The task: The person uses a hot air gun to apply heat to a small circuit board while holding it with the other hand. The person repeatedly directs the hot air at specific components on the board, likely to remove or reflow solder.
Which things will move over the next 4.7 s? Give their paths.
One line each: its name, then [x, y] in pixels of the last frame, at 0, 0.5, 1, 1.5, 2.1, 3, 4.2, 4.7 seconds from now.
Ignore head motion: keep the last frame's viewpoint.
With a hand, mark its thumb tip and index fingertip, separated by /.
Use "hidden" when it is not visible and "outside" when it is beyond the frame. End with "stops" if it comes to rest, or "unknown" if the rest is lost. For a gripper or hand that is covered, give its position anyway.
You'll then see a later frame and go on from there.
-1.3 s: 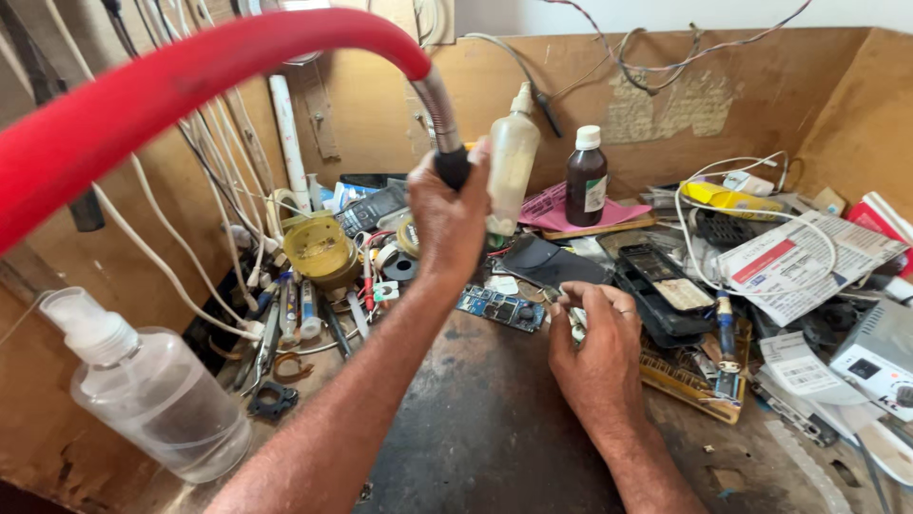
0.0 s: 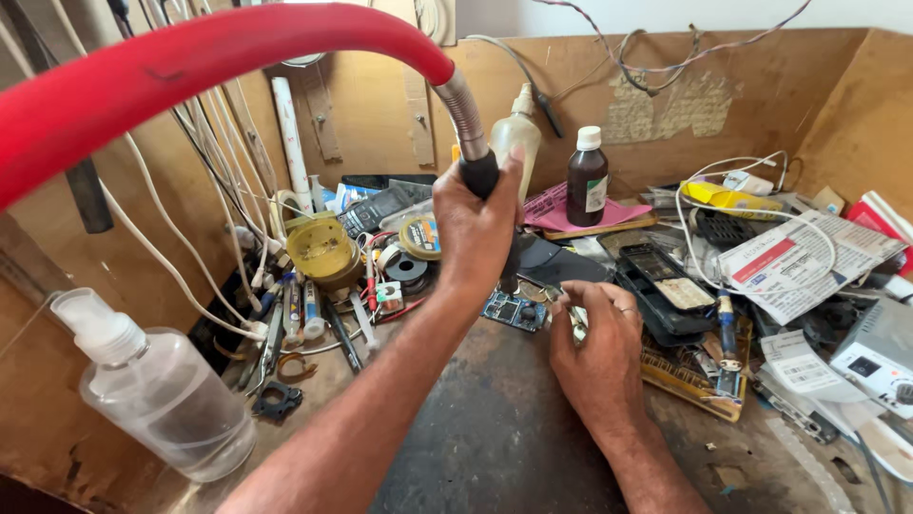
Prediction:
hot air gun with black handle and red hose: [479, 174] [462, 167] [454, 176] [474, 178] [454, 178] [484, 188] [484, 187] [470, 169]
left hand: [516, 151]/[508, 188] [495, 148]/[495, 179] [495, 158]/[496, 193] [512, 162]/[505, 195] [494, 158]/[493, 194] [521, 168]/[511, 204] [522, 164]/[512, 204] [502, 147]/[499, 179]

